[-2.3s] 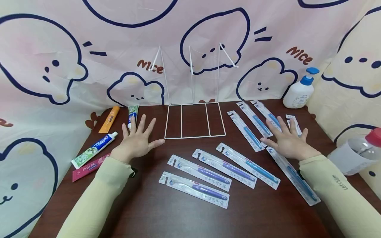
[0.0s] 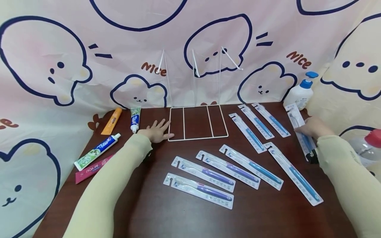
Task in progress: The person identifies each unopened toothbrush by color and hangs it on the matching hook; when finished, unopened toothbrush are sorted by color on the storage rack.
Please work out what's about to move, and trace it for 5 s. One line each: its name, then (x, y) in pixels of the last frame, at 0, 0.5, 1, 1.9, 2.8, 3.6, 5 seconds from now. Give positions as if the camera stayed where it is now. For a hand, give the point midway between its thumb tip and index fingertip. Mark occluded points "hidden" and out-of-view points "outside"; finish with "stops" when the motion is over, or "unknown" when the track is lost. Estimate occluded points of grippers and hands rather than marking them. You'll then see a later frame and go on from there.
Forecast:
packaged blue toothbrush: hidden (282, 123) (260, 108) (240, 95) (221, 75) (221, 72) (221, 72)

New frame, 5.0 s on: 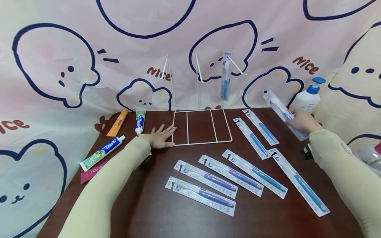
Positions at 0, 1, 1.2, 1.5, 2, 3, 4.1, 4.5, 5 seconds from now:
packaged blue toothbrush: hidden (250, 100) (244, 100) (238, 92) (229, 81) stops
packaged blue toothbrush: (261, 128) (261, 128) (261, 128) hidden hidden (261, 128) (276, 116) (264, 109) (245, 100)

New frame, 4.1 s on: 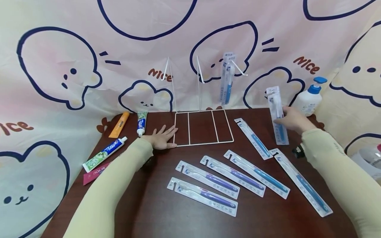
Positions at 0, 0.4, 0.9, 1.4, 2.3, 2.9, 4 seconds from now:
packaged blue toothbrush: (277, 116) (265, 109) (246, 101) (236, 92) (231, 85) (228, 84) (228, 84)
packaged blue toothbrush: (253, 139) (253, 139) (253, 139) (253, 139) (253, 139) (252, 136) (255, 104)
right hand: (270, 116) (258, 109) (241, 102) (229, 92) (231, 101) (244, 131) (249, 99)

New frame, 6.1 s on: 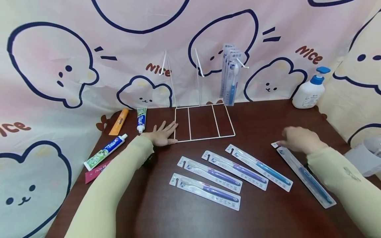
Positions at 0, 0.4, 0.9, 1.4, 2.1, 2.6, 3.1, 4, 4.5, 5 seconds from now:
packaged blue toothbrush: (304, 175) (301, 173) (295, 149) (263, 110) (246, 93) (237, 83) (236, 84) stops
packaged blue toothbrush: (259, 167) (259, 167) (259, 167) (259, 167) (259, 167) (259, 167) (259, 167) (257, 166) (260, 161) (255, 110)
right hand: (275, 141) (283, 158) (281, 144) (254, 102) (237, 82) (229, 76) (230, 84) (250, 163) (255, 161) (246, 113)

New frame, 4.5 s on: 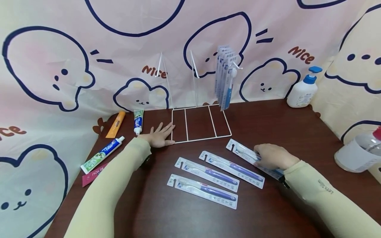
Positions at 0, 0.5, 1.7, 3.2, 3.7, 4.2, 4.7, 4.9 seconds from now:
packaged blue toothbrush: (255, 159) (249, 109) (232, 86) (229, 84) stops
packaged purple toothbrush: (232, 169) (232, 169) (232, 169) (242, 167) (230, 133) (211, 105) (200, 96) (198, 86)
right hand: (251, 160) (240, 112) (226, 88) (240, 167) (233, 143) (206, 111) (195, 98) (194, 88)

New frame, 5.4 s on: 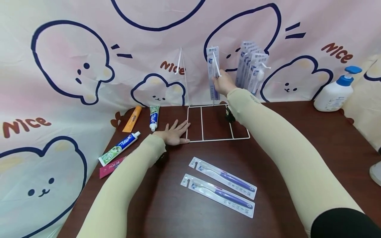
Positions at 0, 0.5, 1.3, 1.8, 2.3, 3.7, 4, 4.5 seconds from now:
packaged purple toothbrush: (223, 178) (223, 178) (219, 174) (227, 176) (232, 130) (215, 81) stops
right hand: (211, 76) (212, 88) (213, 178) (222, 174) (226, 134) (209, 83) (210, 87) (208, 131)

